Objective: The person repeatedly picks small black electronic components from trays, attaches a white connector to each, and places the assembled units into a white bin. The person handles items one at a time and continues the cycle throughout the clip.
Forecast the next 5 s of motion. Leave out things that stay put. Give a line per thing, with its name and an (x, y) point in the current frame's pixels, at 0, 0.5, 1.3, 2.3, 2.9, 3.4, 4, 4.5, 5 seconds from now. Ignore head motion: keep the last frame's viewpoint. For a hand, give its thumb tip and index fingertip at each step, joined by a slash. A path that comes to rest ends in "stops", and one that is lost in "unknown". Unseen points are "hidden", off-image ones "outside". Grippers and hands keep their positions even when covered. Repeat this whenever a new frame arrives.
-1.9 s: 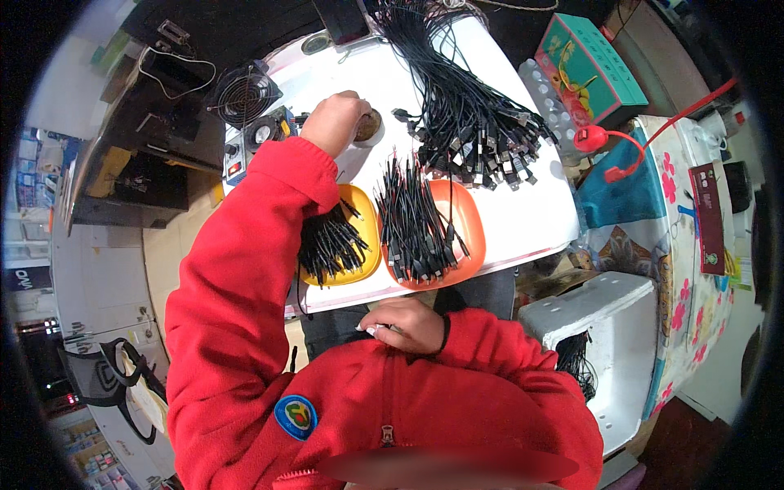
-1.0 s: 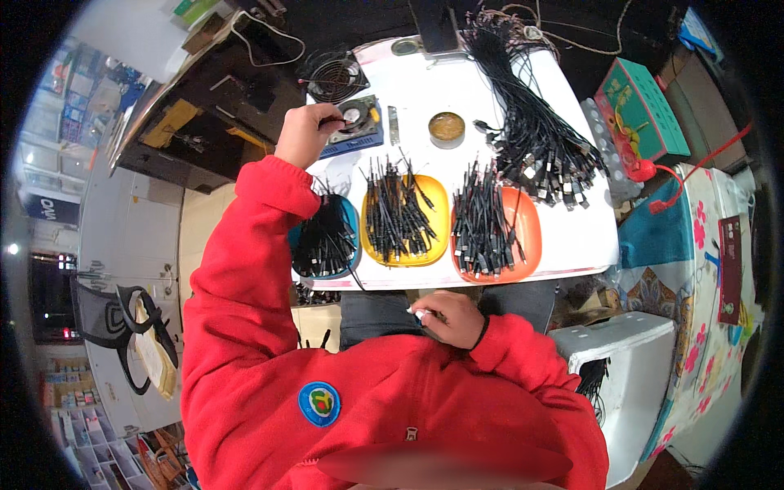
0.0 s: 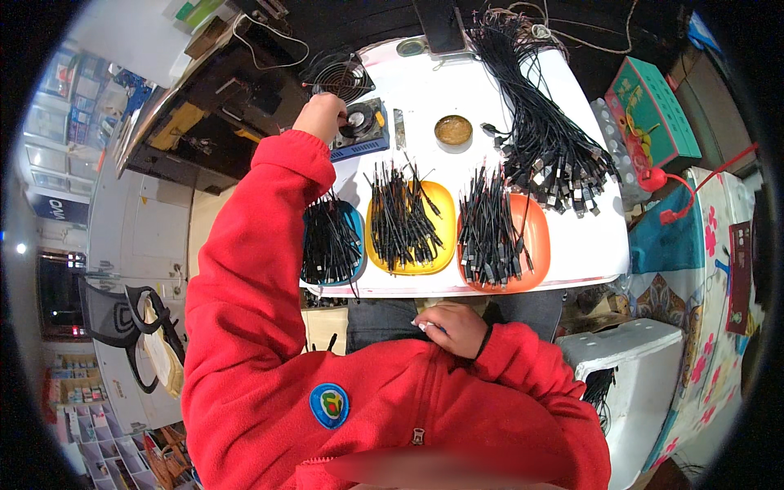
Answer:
black multi-lead cable assembly: (344, 118) (347, 118) (440, 398) (504, 428) (634, 389) (617, 364) hidden hidden hidden
left hand: (341, 121)/(342, 115) (341, 118)/(343, 113) (415, 414)/(413, 429) (477, 449)/(488, 458) (414, 321)/(427, 313) (409, 305)/(418, 298) (327, 209)/(314, 212) (323, 211)/(320, 214) (330, 214)/(325, 218)
right hand: (425, 328)/(420, 322) (428, 323)/(424, 319) (401, 391)/(381, 369) (428, 389)/(428, 363) (620, 401)/(615, 406) (614, 380)/(616, 376) (611, 361)/(617, 360) (419, 209)/(434, 208) (431, 212)/(441, 207)

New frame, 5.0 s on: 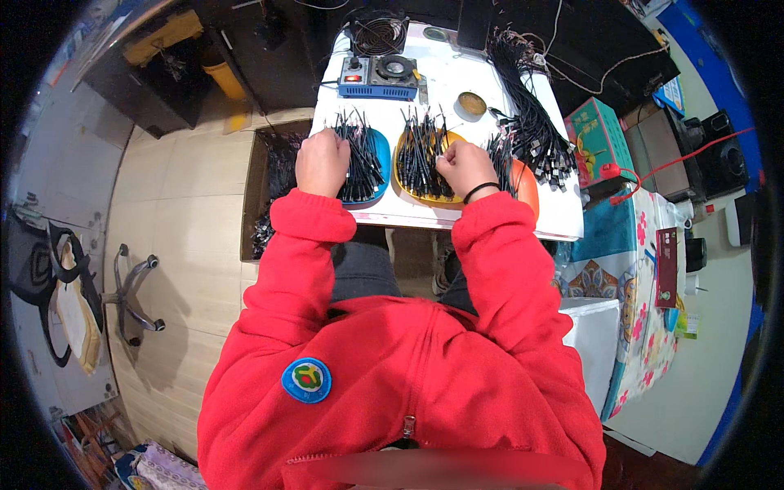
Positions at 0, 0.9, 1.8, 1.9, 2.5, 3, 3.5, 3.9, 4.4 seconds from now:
short black connector cable: (339, 132) (435, 254) (475, 271) (476, 278) (472, 284) (467, 262) (460, 234) (463, 235) (438, 239)
short thin black cable: (442, 145) (459, 243) (485, 267) (486, 275) (481, 279) (471, 262) (464, 236) (465, 239) (441, 240)
short black connector cable: hidden hidden hidden hidden hidden hidden (508, 179) (510, 175) (501, 205)
left hand: (344, 143)/(335, 146) (446, 217)/(454, 210) (474, 270)/(483, 266) (475, 281)/(488, 279) (470, 284)/(475, 281) (466, 267)/(475, 258) (458, 238)/(463, 236) (460, 241)/(465, 239) (450, 207)/(462, 199)
right hand: (442, 161)/(448, 161) (462, 262)/(461, 251) (494, 276)/(499, 265) (495, 278)/(500, 267) (492, 282)/(492, 264) (483, 260)/(468, 245) (509, 177)/(515, 183) (514, 172)/(521, 177) (507, 201)/(510, 201)

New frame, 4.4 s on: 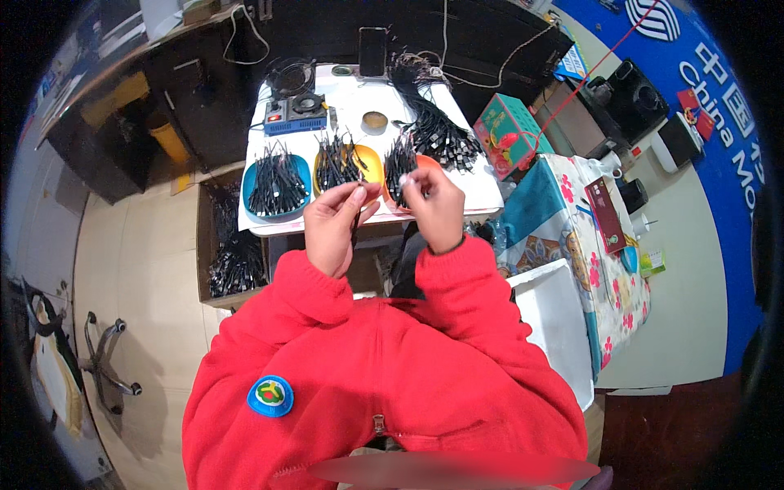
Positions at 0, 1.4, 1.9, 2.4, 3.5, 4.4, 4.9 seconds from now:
short black connector cable: (354, 222) (391, 231) (364, 209) (390, 205) (363, 255) hidden hidden
short thin black cable: (356, 222) (393, 230) (366, 208) (391, 205) (365, 255) hidden hidden
short black connector cable: (405, 186) (395, 228) (368, 206) (392, 203) (367, 253) hidden hidden
long black USB cable: hidden hidden (438, 133) (416, 195) (390, 239) (388, 231) (388, 233)
left hand: (357, 192)/(366, 184) (387, 234)/(398, 236) (365, 214)/(369, 217) (392, 175)/(403, 174) (376, 228)/(389, 225) (385, 237)/(396, 228) (385, 238)/(395, 230)
right hand: (409, 182)/(413, 181) (409, 219)/(396, 212) (440, 132)/(452, 137) (429, 228)/(437, 225) (417, 215)/(413, 209) (403, 234)/(402, 231) (403, 239)/(402, 230)

